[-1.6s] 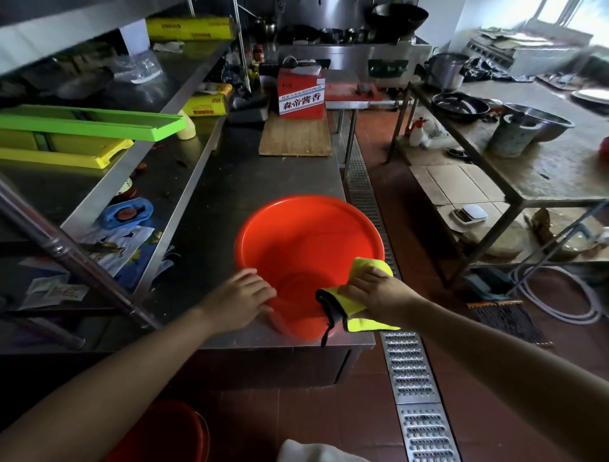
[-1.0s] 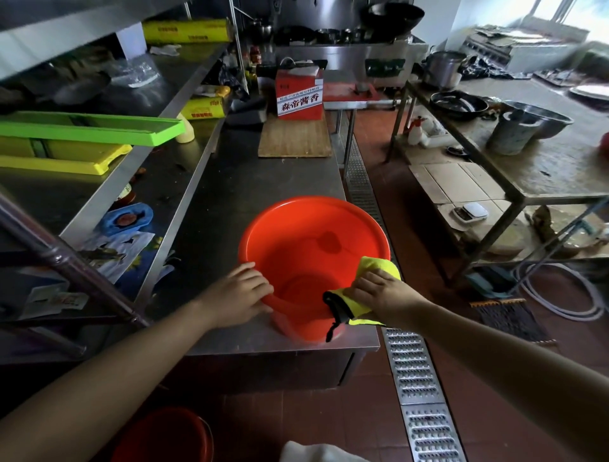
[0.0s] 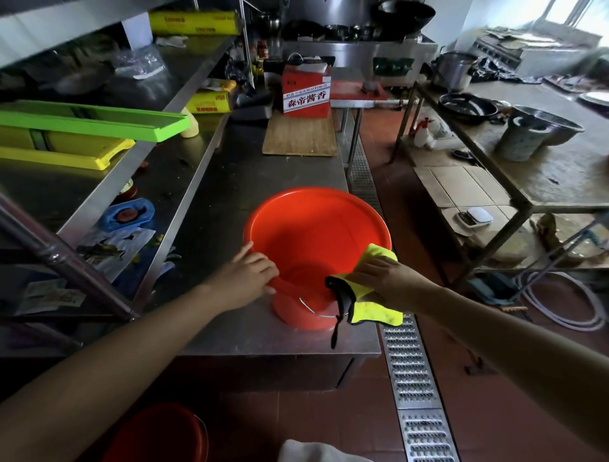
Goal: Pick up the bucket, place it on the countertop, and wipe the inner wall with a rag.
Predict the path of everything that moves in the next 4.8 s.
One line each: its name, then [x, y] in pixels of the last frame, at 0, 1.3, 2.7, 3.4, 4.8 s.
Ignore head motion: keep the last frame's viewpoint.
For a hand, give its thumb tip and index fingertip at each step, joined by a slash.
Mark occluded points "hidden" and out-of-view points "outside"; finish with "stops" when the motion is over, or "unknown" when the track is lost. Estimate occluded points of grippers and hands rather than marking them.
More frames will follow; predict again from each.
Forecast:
red plastic bucket with wire handle: [316, 252] [331, 253] [359, 316] [371, 320] [365, 304]
yellow rag with black trim: [366, 288] [377, 296] [384, 387] [371, 387] [379, 362]
left hand: [273, 291]/[278, 274] [311, 312]/[307, 292] [323, 395]/[320, 360] [329, 390]/[327, 367] [312, 402]/[309, 389]
right hand: [358, 301]/[349, 275] [356, 321]/[352, 291] [362, 401]/[346, 378] [340, 383]/[338, 356] [343, 360]/[344, 337]

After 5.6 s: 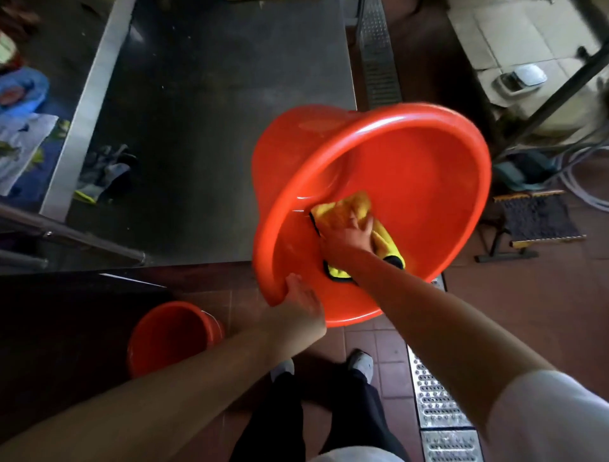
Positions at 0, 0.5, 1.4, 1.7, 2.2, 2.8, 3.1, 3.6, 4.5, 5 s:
red plastic bucket with wire handle: [364, 209] [366, 213] [371, 214] [366, 216] [360, 210] [362, 206] [361, 205] [333, 208] [342, 201] [360, 199]
yellow rag with black trim: [353, 236] [334, 246] [383, 261] [367, 290] [348, 262] [344, 262] [346, 302] [380, 273] [373, 261] [353, 246]
left hand: [290, 315]/[290, 289] [278, 314]/[279, 290] [306, 310]/[294, 293] [295, 301]/[285, 286] [286, 308]/[279, 287] [286, 306]/[281, 284] [271, 294]/[273, 272] [234, 258]/[240, 243] [273, 316]/[260, 289] [302, 298]/[296, 275]
right hand: [320, 234]/[318, 218] [300, 242]/[295, 227] [355, 257]/[349, 233] [339, 294]/[329, 268] [314, 255]/[312, 236] [313, 261]/[308, 239] [304, 310]/[314, 272] [369, 304]/[349, 282] [336, 264]/[323, 238] [323, 244]/[319, 225]

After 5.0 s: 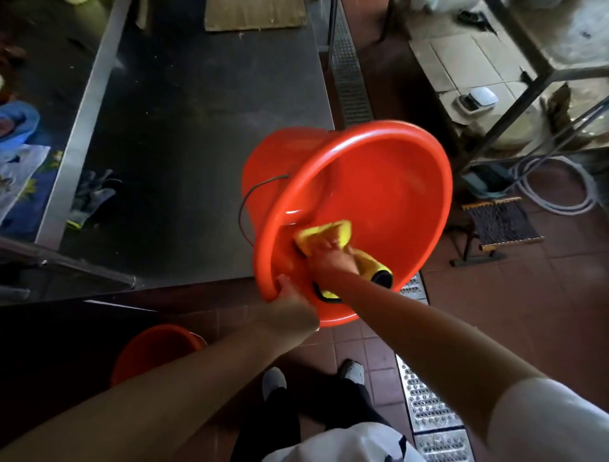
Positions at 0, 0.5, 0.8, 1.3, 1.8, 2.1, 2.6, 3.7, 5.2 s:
red plastic bucket with wire handle: [345, 215] [343, 217] [343, 210] [342, 217] [348, 214] [341, 212] [332, 218] [322, 219] [344, 221]
yellow rag with black trim: [341, 258] [324, 242] [330, 252] [358, 301] [326, 244] [336, 269] [359, 298] [359, 287] [330, 251]
left hand: [298, 310]/[291, 288] [277, 323]/[269, 297] [279, 316]/[266, 300] [267, 315]/[265, 294] [273, 316]/[268, 300] [269, 318]/[266, 298] [257, 306]/[257, 300] [297, 337]/[268, 299] [287, 324]/[272, 307]
right hand: [313, 257]/[308, 240] [301, 240]/[300, 229] [303, 247]/[301, 239] [321, 293]/[321, 274] [302, 241]/[301, 234] [309, 269]/[304, 251] [332, 332]/[320, 281] [320, 290]/[320, 267] [302, 249]/[303, 237]

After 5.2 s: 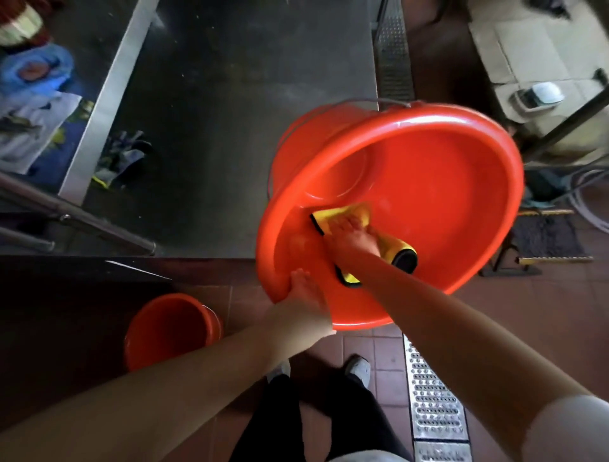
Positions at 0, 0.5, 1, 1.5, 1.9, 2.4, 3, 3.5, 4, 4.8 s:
red plastic bucket with wire handle: [383, 211] [375, 220] [387, 215] [379, 215] [382, 208] [358, 198] [368, 203] [378, 204] [384, 213] [376, 210]
yellow rag with black trim: [360, 243] [389, 316] [359, 241] [372, 287] [385, 295] [405, 280] [410, 266] [399, 253] [358, 242] [402, 310]
left hand: [307, 315]/[293, 294] [321, 312]/[309, 273] [307, 341]/[296, 302] [303, 310]/[293, 278] [294, 284]/[292, 273] [325, 324]/[322, 264] [314, 323]/[287, 287] [288, 312]/[288, 294] [315, 322]/[300, 284] [305, 326]/[289, 286]
right hand: [329, 236]/[331, 224] [349, 305]/[350, 279] [327, 232]/[331, 220] [332, 282]/[336, 255] [356, 325]/[348, 268] [386, 302]/[362, 269] [371, 267]/[365, 242] [360, 248]/[362, 231] [326, 236]/[329, 221] [351, 297]/[354, 273]

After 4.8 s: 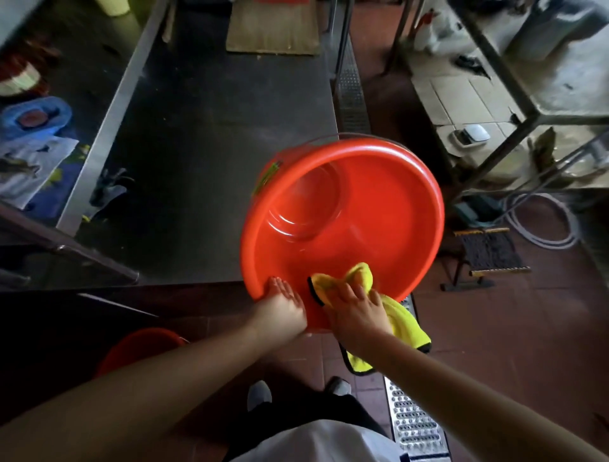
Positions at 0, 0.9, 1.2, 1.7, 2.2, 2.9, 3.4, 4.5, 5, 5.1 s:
red plastic bucket with wire handle: [342, 231] [345, 231] [336, 227] [323, 223] [309, 215] [327, 223] [334, 229] [329, 221] [338, 213] [337, 208]
yellow rag with black trim: [369, 314] [333, 259] [352, 295] [358, 287] [356, 274] [338, 292] [349, 259] [358, 299] [324, 246] [323, 243]
left hand: [287, 336]/[271, 301] [265, 316]/[266, 297] [276, 338]/[261, 304] [266, 315]/[253, 284] [304, 324]/[284, 283] [296, 336]/[271, 309] [297, 333]/[276, 295] [283, 333]/[264, 298] [276, 305]/[269, 297] [271, 306]/[269, 299]
right hand: [326, 306]/[327, 286] [303, 262]/[306, 245] [314, 292]/[313, 278] [346, 343]/[335, 294] [353, 315]/[332, 284] [303, 292]/[295, 268] [324, 260]/[322, 246] [319, 294]/[321, 274] [298, 246]/[301, 241] [299, 245]/[300, 238]

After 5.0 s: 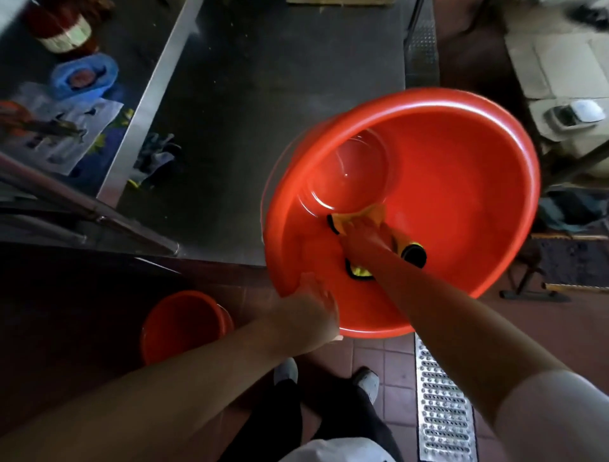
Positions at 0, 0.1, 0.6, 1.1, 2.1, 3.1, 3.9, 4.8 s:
red plastic bucket with wire handle: [399, 211] [399, 204] [392, 217] [376, 217] [387, 223] [401, 218] [404, 224] [391, 213]
yellow rag with black trim: [373, 241] [372, 238] [396, 320] [422, 291] [378, 296] [376, 250] [375, 252] [425, 293]
left hand: [311, 310]/[305, 298] [307, 308]/[305, 299] [297, 327]/[289, 298] [273, 295]/[274, 260] [330, 340]/[307, 304] [307, 327]/[304, 297] [309, 337]/[304, 302] [314, 319]/[298, 284]
right hand: [343, 238]/[347, 232] [344, 237]/[346, 228] [341, 328]/[348, 279] [424, 354]/[396, 304] [343, 291]/[332, 265] [344, 244]/[348, 233] [344, 243]/[347, 229] [402, 342]/[382, 287]

